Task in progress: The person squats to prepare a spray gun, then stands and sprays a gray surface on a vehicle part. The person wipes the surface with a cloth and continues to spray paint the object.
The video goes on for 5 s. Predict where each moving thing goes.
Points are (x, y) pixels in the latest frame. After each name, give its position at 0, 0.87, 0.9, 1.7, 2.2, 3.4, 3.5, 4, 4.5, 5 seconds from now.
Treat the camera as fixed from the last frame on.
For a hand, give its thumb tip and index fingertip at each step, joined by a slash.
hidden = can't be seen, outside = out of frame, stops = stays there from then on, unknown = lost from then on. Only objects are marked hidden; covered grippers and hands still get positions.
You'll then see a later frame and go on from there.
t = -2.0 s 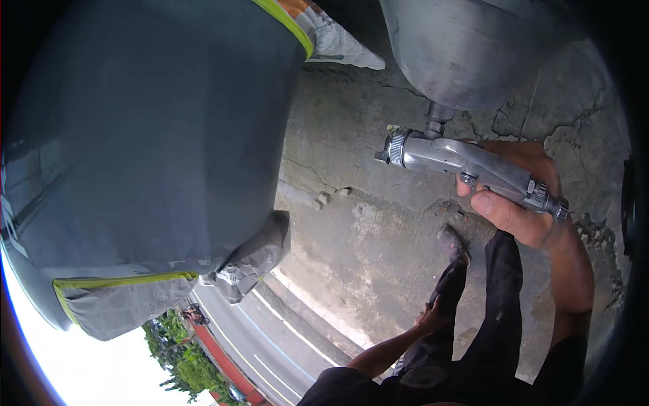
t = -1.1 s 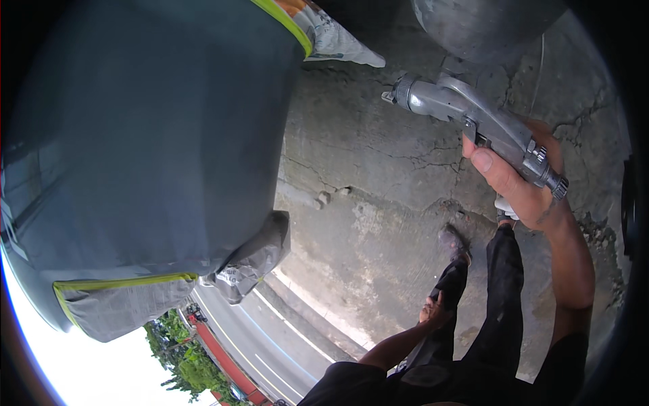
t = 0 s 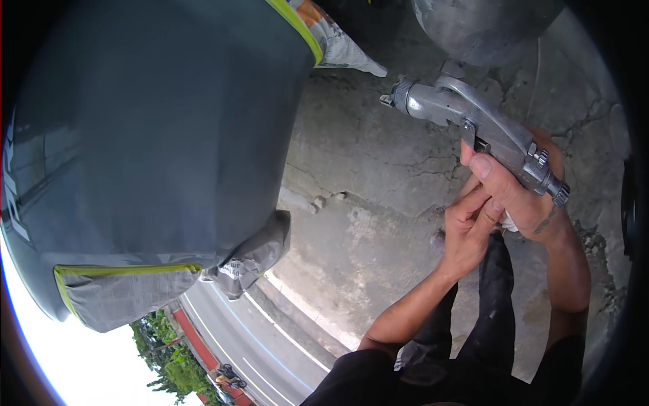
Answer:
metal spray gun with paint cup: (456, 108) (465, 159) (465, 159) (470, 132) (433, 82) (443, 102) (442, 104) (476, 64) (483, 50) (488, 73)
white cloth: (509, 223) (511, 239) (510, 239) (506, 239) (502, 218) (530, 228) (529, 230) (538, 214) (531, 199) (524, 204)
left hand: (499, 201)/(506, 187) (506, 224)/(512, 222) (506, 224)/(512, 222) (502, 221)/(505, 198) (437, 326)/(431, 304) (444, 318)/(430, 295) stops
right hand: (478, 165)/(467, 129) (470, 185)/(470, 162) (470, 186)/(469, 163) (486, 185)/(477, 159) (464, 150)/(460, 125) (484, 162)/(476, 134) (488, 165)/(480, 137) (511, 118)/(504, 124) (507, 111)/(501, 121) (504, 125)/(498, 138)

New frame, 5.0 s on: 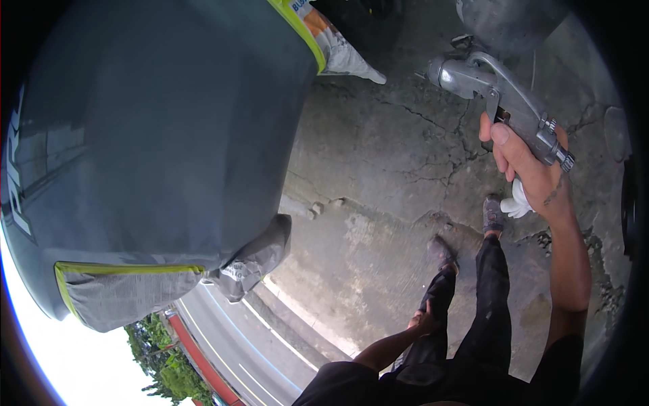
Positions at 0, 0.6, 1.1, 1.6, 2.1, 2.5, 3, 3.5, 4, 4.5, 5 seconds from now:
metal spray gun with paint cup: (482, 83) (478, 93) (469, 136) (453, 163) (458, 156) (472, 112) (467, 150) (471, 165) (450, 186) (471, 152) (476, 95)
white cloth: (516, 202) (510, 205) (510, 219) (500, 226) (499, 223) (505, 207) (509, 220) (517, 226) (516, 231) (516, 237) (531, 223)
right hand: (496, 130)/(491, 142) (491, 138)/(485, 145) (483, 175)/(482, 172) (471, 194)/(459, 162) (474, 182)/(467, 169) (483, 153)/(485, 156) (485, 181)/(476, 165) (493, 193)/(487, 180) (480, 216)/(464, 176) (493, 189)/(487, 172) (506, 154)/(501, 150)

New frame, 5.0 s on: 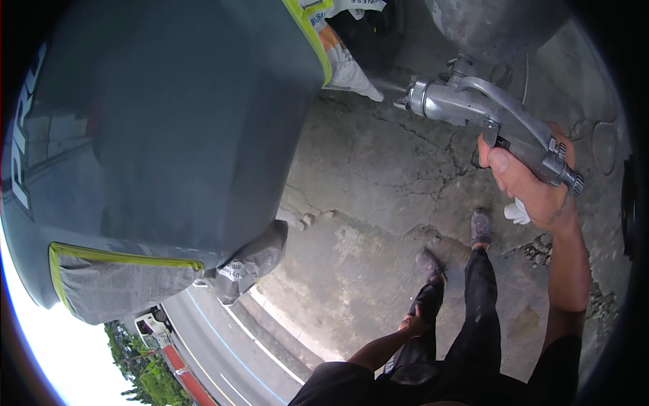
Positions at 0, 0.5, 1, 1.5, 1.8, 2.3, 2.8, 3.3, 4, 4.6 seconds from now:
metal spray gun with paint cup: (472, 110) (480, 74) (482, 62) (487, 70) (435, 182) (453, 124) (475, 81) (472, 92) (465, 171) (440, 205)
white cloth: (517, 211) (520, 198) (519, 193) (518, 199) (512, 206) (501, 220) (511, 196) (510, 199) (504, 233) (497, 228)
right hand: (495, 156)/(490, 154) (495, 127)/(494, 134) (499, 115)/(488, 116) (499, 124)/(488, 134) (470, 216)/(449, 176) (484, 167)/(470, 153) (495, 128)/(482, 126) (488, 135)/(486, 141) (483, 197)/(480, 193) (466, 228)/(452, 199)

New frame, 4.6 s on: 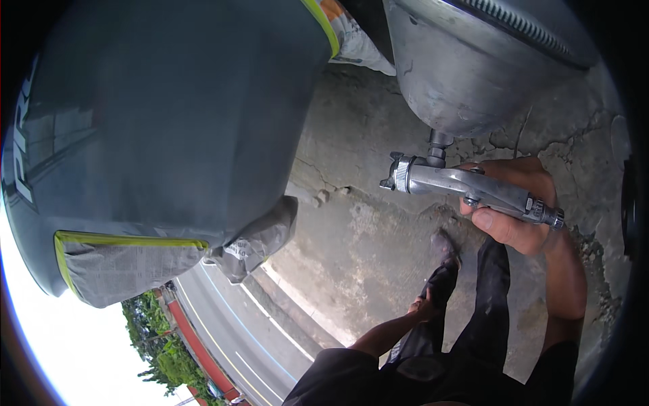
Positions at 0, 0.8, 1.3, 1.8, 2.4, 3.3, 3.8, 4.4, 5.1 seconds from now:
metal spray gun with paint cup: (452, 181) (478, 111) (474, 111) (473, 122) (470, 131) (492, 96) (489, 80) (495, 82) (484, 61)
white cloth: (516, 212) (507, 204) (507, 197) (504, 200) (499, 207) (513, 188) (516, 178) (522, 179) (523, 170)
right hand: (481, 209)/(467, 175) (490, 149)/(484, 150) (484, 146)/(487, 154) (484, 154)/(482, 159) (479, 170)/(469, 148) (497, 132)/(497, 138) (494, 118)/(495, 125) (501, 122)/(502, 126) (498, 110)/(495, 107)

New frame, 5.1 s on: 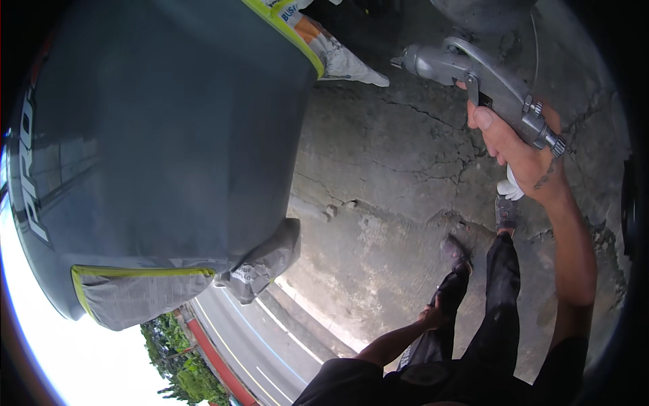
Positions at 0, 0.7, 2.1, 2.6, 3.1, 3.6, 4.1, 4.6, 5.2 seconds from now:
metal spray gun with paint cup: (458, 69) (442, 121) (446, 138) (464, 118) (452, 149) (432, 180) (418, 203) (478, 94) (472, 85)
white cloth: (510, 186) (516, 212) (494, 246) (503, 220) (502, 222) (506, 213) (509, 205) (512, 197) (521, 192)
right hand: (477, 123)/(476, 118) (473, 158)/(477, 147) (463, 205)/(450, 169) (474, 160)/(477, 163) (472, 180)/(474, 177) (454, 205)/(442, 177) (446, 224)/(433, 194) (486, 140)/(487, 141) (490, 134)/(487, 127)

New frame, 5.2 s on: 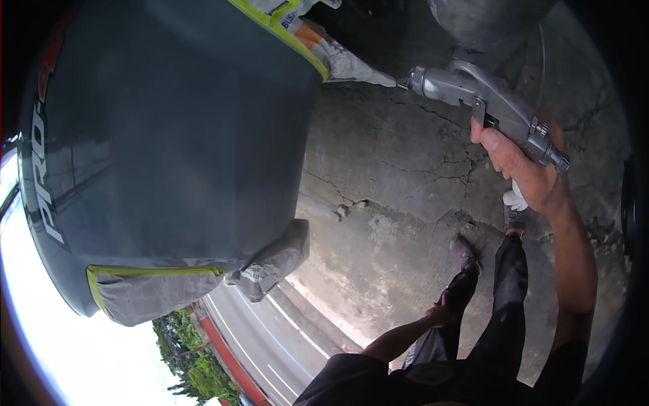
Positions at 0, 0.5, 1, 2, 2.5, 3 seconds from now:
metal spray gun with paint cup: (464, 89) (469, 121) (417, 195) (494, 266) (481, 260) (548, 133)
white cloth: (515, 198) (522, 209) hidden hidden hidden (575, 205)
left hand: (455, 318)/(442, 294) (453, 319)/(441, 293) (451, 331)/(446, 300) (458, 329)/(451, 305) (454, 324)/(451, 306) (541, 225)/(535, 215)
right hand: (483, 139)/(481, 131) (492, 168)/(488, 156) (454, 223)/(433, 192) (506, 263)/(506, 248) (485, 260)/(480, 248) (563, 152)/(554, 129)

